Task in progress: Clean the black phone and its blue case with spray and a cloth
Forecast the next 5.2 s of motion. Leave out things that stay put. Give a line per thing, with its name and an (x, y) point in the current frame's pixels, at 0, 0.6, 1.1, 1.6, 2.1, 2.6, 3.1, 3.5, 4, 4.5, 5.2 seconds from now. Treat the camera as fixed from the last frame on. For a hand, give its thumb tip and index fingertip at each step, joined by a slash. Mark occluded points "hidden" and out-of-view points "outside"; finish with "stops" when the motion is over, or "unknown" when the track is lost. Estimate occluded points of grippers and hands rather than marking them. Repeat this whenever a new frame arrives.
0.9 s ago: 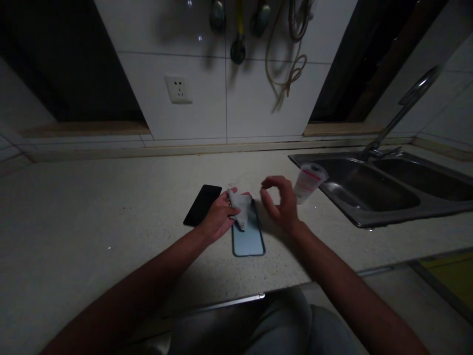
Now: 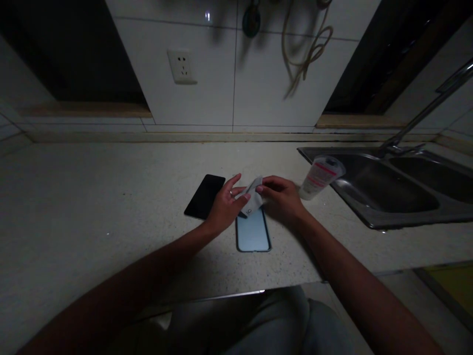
blue phone case: (253, 226) (253, 226) (258, 222) (250, 221) (242, 219) (242, 225) (237, 216) (238, 217) (237, 221) (231, 227) (233, 223)
small white cloth wipe: (252, 198) (268, 187) (267, 199) (257, 201) (267, 182) (241, 190) (235, 229) (250, 235) (245, 193) (233, 197) (236, 202)
left hand: (252, 195)/(242, 175) (247, 208)/(242, 199) (246, 198)/(245, 198) (244, 186)/(249, 190) (238, 184)/(255, 191) (232, 182)/(248, 185) (230, 182)/(244, 182) (231, 181)/(246, 182) (236, 182)/(249, 182) (236, 183)/(249, 184) (237, 180)/(251, 181)
right hand: (257, 189)/(258, 183) (273, 179)/(275, 178) (265, 182)/(268, 186) (262, 186)/(263, 187) (268, 179)/(268, 180) (237, 210)/(228, 206) (235, 258)/(223, 255) (262, 246)/(245, 242) (250, 197)/(243, 197) (233, 204)/(225, 203) (237, 209)/(232, 200)

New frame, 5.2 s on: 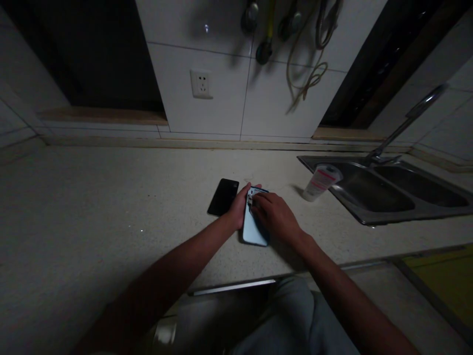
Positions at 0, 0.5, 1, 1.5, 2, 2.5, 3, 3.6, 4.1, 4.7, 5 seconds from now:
blue phone case: (256, 218) (255, 212) (256, 215) (255, 219) (255, 222) (256, 223) (261, 226) (258, 226) (258, 223) (261, 211) (261, 209)
small white cloth wipe: (253, 202) (248, 225) (256, 221) (253, 190) (247, 217) (260, 235) (258, 201) (251, 205) (256, 208) (275, 221) (279, 211)
left hand: (252, 183)/(263, 184) (249, 182)/(259, 184) (250, 183)/(261, 184) (251, 181)/(264, 184) (251, 183)/(263, 185) (253, 185)/(264, 189) (255, 184)/(265, 192) (253, 182)/(262, 195) (247, 182)/(263, 185) (256, 184)/(250, 183) (253, 181)/(259, 184)
right hand: (254, 208)/(249, 200) (254, 231)/(244, 231) (266, 223)/(259, 224) (258, 197)/(249, 197) (255, 228)/(242, 229) (266, 241)/(260, 246) (265, 202)/(258, 198) (256, 202)/(250, 199) (255, 211)/(251, 205) (268, 205)/(264, 206) (269, 202)/(265, 202)

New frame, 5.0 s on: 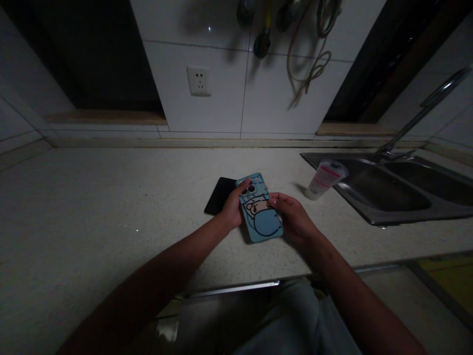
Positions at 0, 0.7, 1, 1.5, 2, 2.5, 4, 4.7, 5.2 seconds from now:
blue phone case: (259, 208) (256, 212) (258, 216) (256, 214) (258, 216) (256, 212) (259, 217) (259, 222) (259, 217)
small white cloth wipe: (278, 211) (287, 192) (266, 196) (247, 219) (261, 208) (240, 229) (251, 252) (250, 203) (268, 226)
left hand: (250, 179)/(258, 183) (243, 178)/(262, 186) (249, 180)/(268, 190) (249, 180)/(269, 192) (250, 181)/(269, 190) (247, 181)/(267, 191) (244, 181)/(270, 196) (249, 181)/(270, 195) (246, 181)/(269, 191)
right hand: (266, 201)/(263, 201) (284, 199)/(290, 187) (277, 206)/(269, 193) (260, 233)/(247, 225) (273, 222)/(261, 214) (254, 243)/(241, 236) (267, 250)/(255, 248) (259, 203)/(252, 200) (277, 225)/(271, 223)

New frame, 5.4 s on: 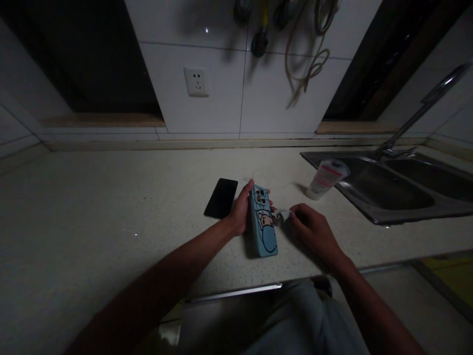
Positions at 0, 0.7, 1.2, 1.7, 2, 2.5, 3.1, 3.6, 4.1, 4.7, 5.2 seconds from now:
black smartphone with white back: (221, 198) (221, 198) (221, 198) (227, 192) (227, 201) (242, 190) (244, 191) (251, 199) stops
blue phone case: (263, 221) (275, 219) (301, 212) (307, 210) stops
small white cloth wipe: (283, 215) (303, 209) (316, 205) (272, 208) (245, 187) (248, 186) (255, 183) (257, 172) (236, 203) (249, 180) (241, 214)
left hand: (252, 181)/(270, 192) (269, 204)/(262, 188) (247, 189)/(252, 176) (234, 193)/(220, 177) (238, 195)/(222, 185) (247, 178)/(232, 174) (230, 174)/(247, 177) (236, 176)/(258, 182) (230, 177)/(254, 184) (240, 176)/(258, 182) (235, 176)/(258, 183)
right hand: (289, 215)/(289, 217) (284, 215)/(280, 211) (312, 206)/(312, 204) (268, 208)/(261, 206) (242, 187)/(236, 186) (243, 185)/(240, 192) (261, 173)/(257, 177) (257, 177)/(255, 170) (241, 209)/(233, 209) (256, 187)/(247, 184) (248, 219)/(241, 218)

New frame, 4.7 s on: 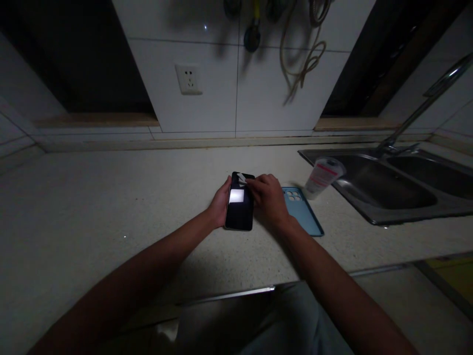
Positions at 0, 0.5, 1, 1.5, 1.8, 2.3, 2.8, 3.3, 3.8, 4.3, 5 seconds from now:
small white cloth wipe: (242, 179) (232, 215) (247, 185) (233, 218) (245, 184) (242, 183) (237, 189) (233, 219) (251, 188) (242, 209) (243, 222)
right hand: (249, 187)/(240, 184) (239, 220)/(233, 219) (254, 196)/(246, 190) (245, 217)/(234, 216) (255, 193)/(247, 185) (246, 190)/(241, 182) (241, 200)/(232, 197) (237, 230)/(235, 231) (253, 202)/(245, 196) (249, 215)/(241, 213) (249, 226)/(242, 223)

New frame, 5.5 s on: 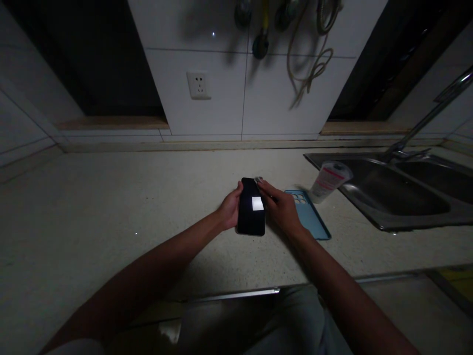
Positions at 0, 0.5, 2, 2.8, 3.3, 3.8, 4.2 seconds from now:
black smartphone with white back: (251, 206) (251, 204) (250, 203) (249, 209) (243, 207) (243, 208) (242, 214)
small white cloth wipe: (259, 181) (244, 208) (247, 229) (251, 198) (251, 173) (252, 177) (254, 177)
left hand: (242, 182)/(260, 188) (241, 182)/(264, 190) (237, 180)/(261, 188) (245, 181)/(257, 195) (247, 181)/(260, 197) (244, 179)/(259, 200) (253, 189)/(262, 197)
right hand: (260, 193)/(254, 182) (252, 219)/(242, 214) (256, 236)/(246, 239) (262, 210)/(252, 202) (258, 182)/(250, 177) (261, 181)/(252, 179) (262, 182)/(255, 180)

